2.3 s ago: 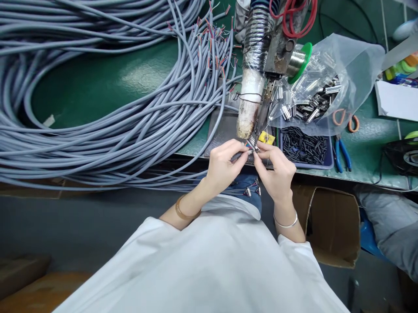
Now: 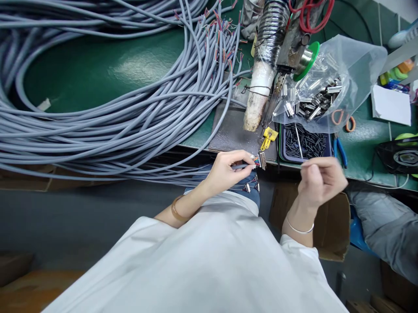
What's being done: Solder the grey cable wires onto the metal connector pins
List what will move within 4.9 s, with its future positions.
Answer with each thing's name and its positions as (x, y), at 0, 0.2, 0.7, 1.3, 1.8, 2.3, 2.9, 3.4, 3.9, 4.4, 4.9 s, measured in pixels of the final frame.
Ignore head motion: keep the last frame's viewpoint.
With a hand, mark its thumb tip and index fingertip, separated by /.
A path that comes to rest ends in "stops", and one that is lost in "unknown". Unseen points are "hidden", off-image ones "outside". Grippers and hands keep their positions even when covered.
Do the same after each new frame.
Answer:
grey cable with metal connector: (259, 160) (259, 162) (258, 182) (234, 178) (234, 178) (234, 178) hidden hidden hidden hidden hidden
grey cable with stripped wires: hidden hidden hidden hidden (209, 124) (159, 77) (251, 166) (244, 154) (251, 159) stops
metal connector: hidden hidden hidden hidden hidden hidden (315, 117) (283, 153) (269, 149) (260, 149) (264, 147)
thin metal pick: (299, 143) (295, 142) (296, 142) (310, 148) (308, 132) hidden hidden (294, 136) (286, 139) (284, 140) (283, 138)
left hand: (253, 167)/(254, 169) (252, 167)/(253, 170) (253, 186)/(255, 189) (232, 123)/(230, 120) (216, 136)/(214, 123) (174, 102)/(174, 93) (264, 166)/(273, 169) (255, 154)/(254, 154) (262, 160)/(259, 160) (264, 165)/(261, 165) (262, 164)/(260, 165)
right hand: (307, 162)/(301, 165) (313, 159)/(317, 145) (306, 155)/(301, 146) (324, 170)/(346, 154) (301, 154)/(304, 157) (316, 121)/(313, 118) (316, 121)/(318, 122) (295, 151)/(300, 157) (273, 159)/(271, 158) (264, 160)/(262, 158) (267, 160)/(263, 155)

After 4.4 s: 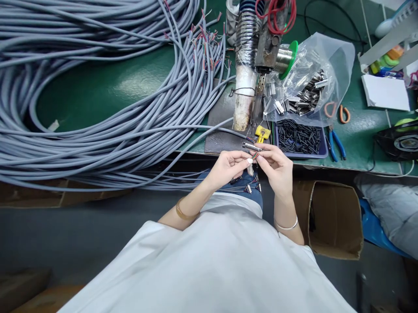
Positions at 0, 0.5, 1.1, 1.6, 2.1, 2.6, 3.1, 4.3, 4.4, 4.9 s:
grey cable with stripped wires: (244, 161) (243, 160) (243, 161) (242, 161) (208, 163) (220, 158) (235, 160) (238, 143) (238, 143) (238, 147)
metal connector: (252, 147) (255, 145) (251, 149) (251, 150) (268, 149) (260, 150) (251, 152) (256, 141) stops
left hand: (256, 162)/(255, 163) (253, 161)/(254, 163) (254, 163)/(252, 166) (253, 162)/(247, 161) (207, 165)/(208, 166) (228, 157)/(222, 160) (246, 160)/(239, 161) (252, 137)/(241, 144) (252, 138)/(240, 145) (254, 143)/(245, 147)
right hand: (257, 157)/(254, 156) (259, 157)/(255, 153) (257, 159)/(253, 157) (254, 162)/(252, 163) (272, 158)/(274, 158) (258, 162)/(256, 159) (250, 166)/(248, 164) (256, 148)/(255, 149) (256, 149)/(255, 150) (257, 149)/(256, 154)

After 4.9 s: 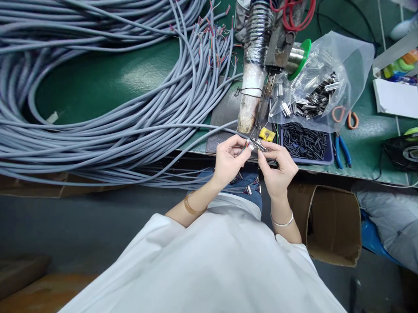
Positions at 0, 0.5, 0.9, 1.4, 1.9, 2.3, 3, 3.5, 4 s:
grey cable with stripped wires: (242, 150) (241, 147) (242, 152) (238, 155) (242, 158) (241, 155) (242, 151) stops
metal connector: (258, 145) (258, 144) (257, 147) (249, 156) (255, 156) (255, 152) (256, 144) stops
left hand: (258, 147)/(249, 150) (255, 145)/(250, 147) (255, 151)/(249, 149) (250, 153)/(242, 154) (254, 160)/(247, 156) (253, 157)/(246, 158) (254, 151)/(249, 152) (253, 149)/(250, 149) (256, 152)/(250, 152)
right hand: (261, 153)/(260, 157) (259, 151)/(257, 152) (261, 155)/(260, 159) (289, 162)/(294, 158) (260, 162)/(262, 162) (261, 158)/(263, 162) (260, 154)/(261, 158) stops

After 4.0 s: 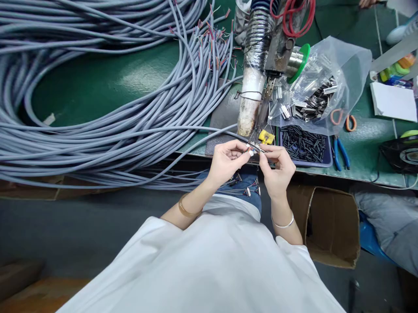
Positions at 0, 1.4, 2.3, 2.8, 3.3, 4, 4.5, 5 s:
grey cable with stripped wires: (242, 153) (241, 156) (242, 165) (239, 161) (241, 157) (241, 148) (241, 147) (241, 152)
metal connector: (256, 148) (255, 150) (255, 162) (253, 159) (253, 151) (253, 145) stops
left hand: (256, 155)/(249, 154) (250, 157)/(248, 152) (255, 168)/(249, 166) (250, 160)/(243, 159) (254, 158)/(243, 159) (254, 147)/(245, 150) (253, 148)/(246, 150) (252, 150)/(247, 152)
right hand: (261, 155)/(261, 159) (258, 158)/(258, 161) (254, 163)/(255, 166) (272, 168)/(275, 166) (260, 162)/(260, 165) (260, 155)/(261, 159) (259, 153)/(260, 157) (258, 152)/(258, 157)

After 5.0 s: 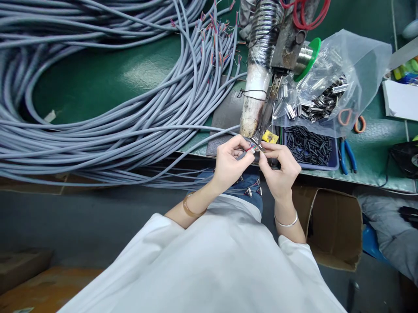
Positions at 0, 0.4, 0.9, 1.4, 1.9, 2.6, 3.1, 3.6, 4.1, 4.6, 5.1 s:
grey cable with stripped wires: (243, 153) (243, 153) (243, 157) (244, 154) (244, 151) (244, 155) (244, 155) (244, 154) (248, 163) (241, 171) (242, 171)
metal connector: (257, 145) (256, 145) (258, 152) (257, 148) (258, 144) (257, 146) (256, 147) (258, 145) (263, 161) (258, 170) (256, 164)
thin metal pick: hidden hidden (288, 149) hidden hidden hidden hidden hidden (295, 149) (276, 150) (280, 150)
left hand: (255, 152)/(249, 154) (255, 153)/(249, 154) (257, 159)/(247, 159) (257, 156)/(250, 156) (256, 153)/(250, 153) (255, 154)/(251, 156) (254, 153)/(252, 156) (255, 153)/(252, 154) (261, 168)/(251, 165) (254, 174)/(248, 169) (252, 172)/(256, 172)
right hand: (261, 154)/(261, 159) (261, 157)/(261, 161) (295, 167)/(299, 161) (265, 160)/(263, 162) (263, 156)/(262, 158) (262, 158)/(261, 161) (262, 155)/(262, 161) (262, 157)/(261, 161) (296, 171)/(297, 173) (262, 170)/(266, 174) (280, 166)/(281, 165)

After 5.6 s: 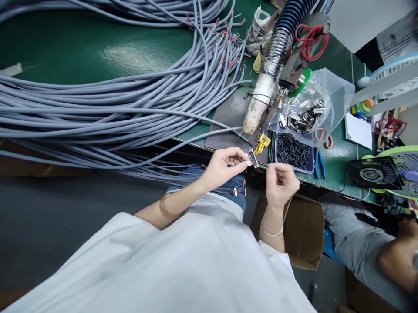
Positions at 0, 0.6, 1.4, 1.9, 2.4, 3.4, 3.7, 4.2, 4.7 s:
grey cable with stripped wires: (240, 163) (239, 154) (240, 151) (242, 148) (241, 150) (242, 151) (245, 165) (240, 186) (239, 193)
metal connector: (253, 158) (253, 151) (254, 147) (255, 143) (255, 146) (253, 145) (256, 160) (253, 183) (251, 193)
thin metal pick: (276, 151) hidden hidden hidden hidden hidden (275, 143) (276, 156) (275, 164)
grey cable with stripped wires: (227, 127) (227, 127) (227, 127) (227, 127) (227, 127) (227, 127) (227, 127) (225, 127) (226, 91)
left hand: (252, 166)/(248, 164) (252, 156)/(245, 156) (251, 150)/(249, 152) (251, 146)/(250, 148) (250, 151)/(251, 152) (249, 151)/(253, 154) (252, 167)/(255, 170) (211, 138)/(214, 133) (219, 103)/(212, 103)
right hand: (271, 167)/(269, 165) (258, 166)/(266, 154) (256, 159)/(256, 161) (257, 153)/(258, 152) (258, 155)/(257, 156) (257, 156)/(257, 156) (258, 161)/(260, 164) (255, 182)/(258, 187) (250, 196)/(254, 198)

